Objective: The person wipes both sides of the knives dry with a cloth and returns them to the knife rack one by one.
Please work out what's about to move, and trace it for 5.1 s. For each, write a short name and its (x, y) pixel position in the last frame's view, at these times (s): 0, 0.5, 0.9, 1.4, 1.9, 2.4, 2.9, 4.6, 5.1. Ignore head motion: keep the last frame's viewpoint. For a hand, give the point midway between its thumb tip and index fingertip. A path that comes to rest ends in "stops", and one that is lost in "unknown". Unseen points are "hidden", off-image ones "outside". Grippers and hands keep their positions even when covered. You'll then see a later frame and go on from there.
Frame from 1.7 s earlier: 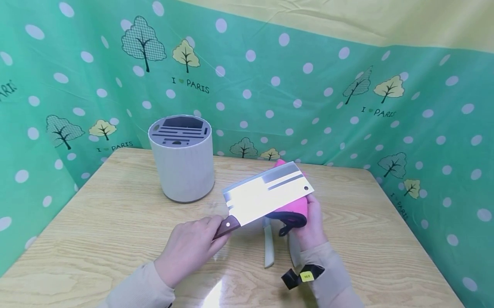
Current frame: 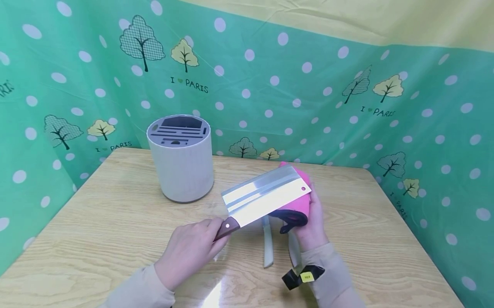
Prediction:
pink cloth with black trim: (296, 204) (291, 206) (287, 208) (282, 210) (279, 212) (276, 212) (273, 215) (260, 231) (263, 230)
right hand: (301, 179) (296, 183) (291, 186) (286, 188) (284, 190) (281, 193) (279, 194) (266, 202) unknown

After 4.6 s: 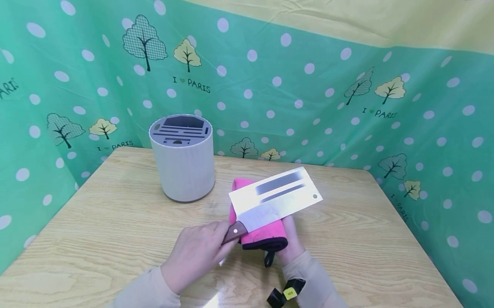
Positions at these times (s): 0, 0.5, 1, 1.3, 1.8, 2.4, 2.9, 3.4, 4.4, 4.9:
steel cleaver with brown handle: (265, 204) (266, 204) (264, 204) (264, 204) (262, 203) (261, 202) (258, 201) (253, 200) (250, 199) (247, 199)
pink cloth with black trim: (261, 231) (264, 230) (267, 229) (268, 228) (274, 224) (287, 218) (295, 209) (297, 201) (295, 197) (291, 198)
left hand: (228, 238) (229, 239) (229, 235) (226, 238) (224, 240) (222, 240) (220, 239) (217, 241) (221, 240) (224, 237)

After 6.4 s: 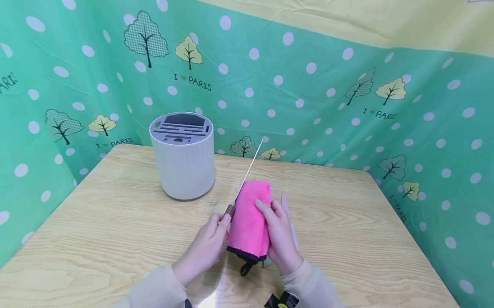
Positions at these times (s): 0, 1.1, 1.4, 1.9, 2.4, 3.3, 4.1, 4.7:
steel cleaver with brown handle: (245, 180) (238, 179) (237, 178) (233, 175) (233, 174) (235, 174) (239, 176) (247, 180)
pink cloth with black trim: (250, 220) (243, 227) (241, 235) (233, 252) (229, 262) (237, 251) (246, 236) (255, 222)
left hand: (228, 220) (227, 218) (227, 215) (224, 211) (224, 210) (228, 211) (230, 216) (236, 222)
right hand: (254, 200) (242, 209) (239, 215) (233, 229) (229, 243) (236, 228) (244, 213) (255, 204)

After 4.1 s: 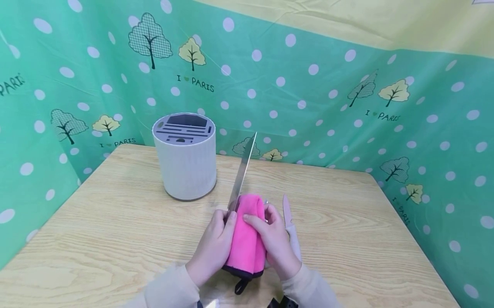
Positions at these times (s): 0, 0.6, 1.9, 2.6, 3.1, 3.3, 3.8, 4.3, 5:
steel cleaver with brown handle: (241, 176) (249, 181) (250, 181) (253, 180) (252, 179) (253, 180) (259, 185) (242, 177) (252, 179)
pink cloth with black trim: (247, 236) (256, 222) (276, 211) (294, 206) (297, 206) (296, 206) (287, 211) (270, 218) (259, 225)
left hand: (232, 216) (237, 222) (241, 227) (236, 218) (229, 213) (231, 214) (241, 224) (238, 217) (240, 216)
right hand: (245, 213) (257, 204) (285, 193) (304, 188) (309, 186) (308, 186) (293, 192) (272, 197) (254, 202)

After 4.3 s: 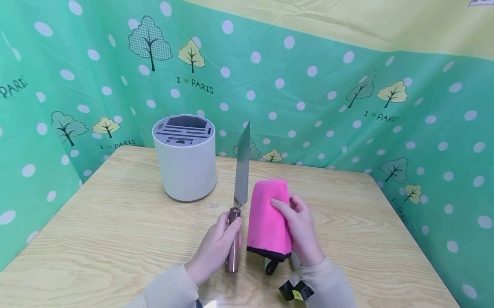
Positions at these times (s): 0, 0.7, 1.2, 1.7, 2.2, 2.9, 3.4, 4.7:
steel cleaver with brown handle: (242, 178) (251, 180) (249, 180) (244, 175) (236, 171) (228, 166) (231, 169) (251, 178)
pink cloth with black trim: (269, 219) (259, 226) (257, 228) (256, 231) (250, 242) (245, 259) (246, 257) (259, 242)
left hand: (238, 218) (240, 217) (240, 216) (236, 212) (231, 207) (226, 203) (228, 206) (242, 216)
right hand: (272, 198) (253, 204) (251, 205) (249, 207) (243, 217) (237, 235) (238, 230) (252, 217)

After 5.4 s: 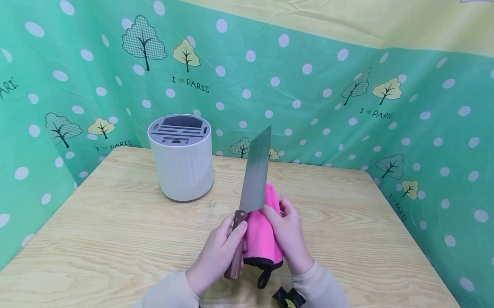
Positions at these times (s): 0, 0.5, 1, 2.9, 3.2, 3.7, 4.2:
steel cleaver with brown handle: (254, 181) (262, 174) (251, 151) hidden hidden hidden (136, 82)
pink cloth with black trim: (262, 229) (265, 225) (268, 223) (274, 225) stops
left hand: (245, 220) (236, 203) (216, 178) unknown
right hand: (261, 205) (270, 201) (271, 201) (275, 203) (274, 203) stops

